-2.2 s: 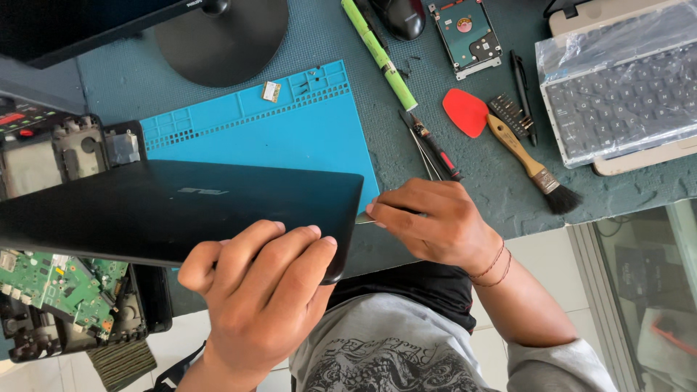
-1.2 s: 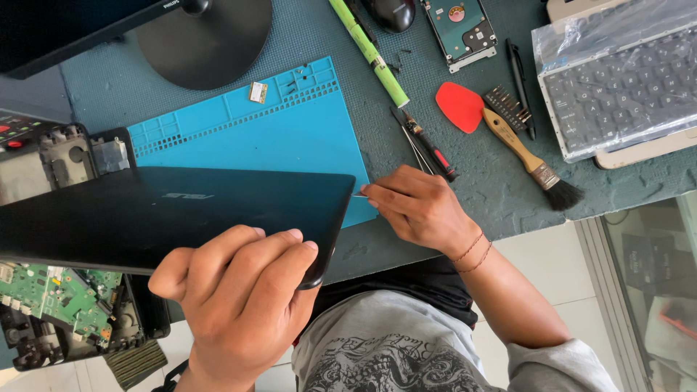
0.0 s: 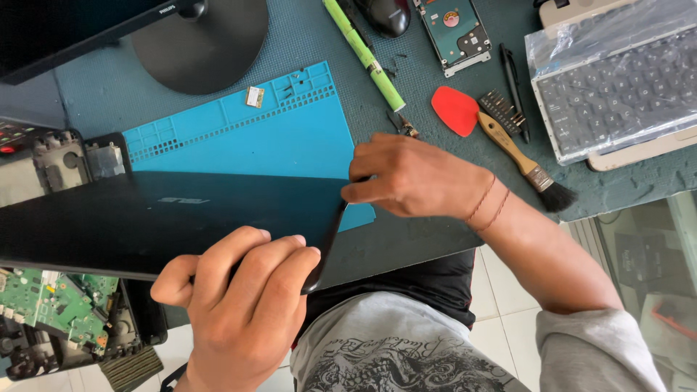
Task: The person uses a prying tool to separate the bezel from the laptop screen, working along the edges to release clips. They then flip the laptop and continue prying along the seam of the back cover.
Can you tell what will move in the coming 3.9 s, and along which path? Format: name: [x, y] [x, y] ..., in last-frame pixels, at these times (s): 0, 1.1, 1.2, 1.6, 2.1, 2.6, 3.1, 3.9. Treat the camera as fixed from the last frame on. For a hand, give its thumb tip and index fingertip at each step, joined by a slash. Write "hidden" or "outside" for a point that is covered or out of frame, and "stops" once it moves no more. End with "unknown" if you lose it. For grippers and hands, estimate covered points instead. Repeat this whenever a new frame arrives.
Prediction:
black ASUS laptop screen lid: [178, 225] [171, 232] [168, 233] [162, 241] [147, 243] [146, 238] [144, 229] [141, 232]
black-handled metal prying tool: hidden [364, 224] [364, 222] [362, 215] [352, 248] [340, 256] [326, 264] [320, 288]
left hand: [278, 253]/[311, 259] [307, 262]/[316, 263] [301, 258]/[312, 266] [297, 263]/[310, 274] [282, 271]/[299, 270] [284, 305]/[279, 265] [284, 294]/[274, 265] [274, 280]/[276, 266]
right hand: [358, 184]/[352, 196] [350, 223]/[349, 227] [351, 223]/[350, 224] [349, 221]/[350, 219] [333, 251]/[332, 248] [346, 268]/[336, 255] [356, 259]/[327, 249] [339, 290]/[320, 268]

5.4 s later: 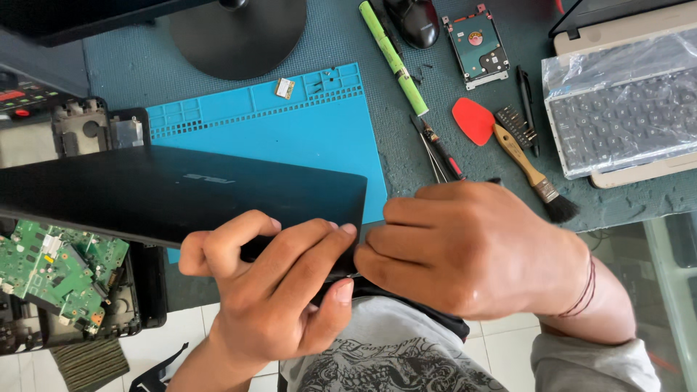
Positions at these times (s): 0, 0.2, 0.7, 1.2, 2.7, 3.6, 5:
black ASUS laptop screen lid: [197, 201] [198, 198] [206, 196] [204, 197] [203, 192] [196, 197] [215, 184]
black-handled metal prying tool: [425, 229] [420, 217] [438, 257] [425, 222] [374, 254] [398, 232] hidden
left hand: [340, 280]/[348, 229] [345, 275]/[351, 239] [351, 265]/[360, 239] [350, 276]/[353, 233] [354, 264]/[354, 224] [351, 262]/[354, 226] [327, 235]/[357, 209]
right hand: [370, 258]/[373, 249] [369, 250]/[369, 246] [382, 270]/[378, 250] [376, 251]/[390, 254] [394, 244]/[377, 239] [386, 236]/[368, 230] [395, 219]/[376, 224]

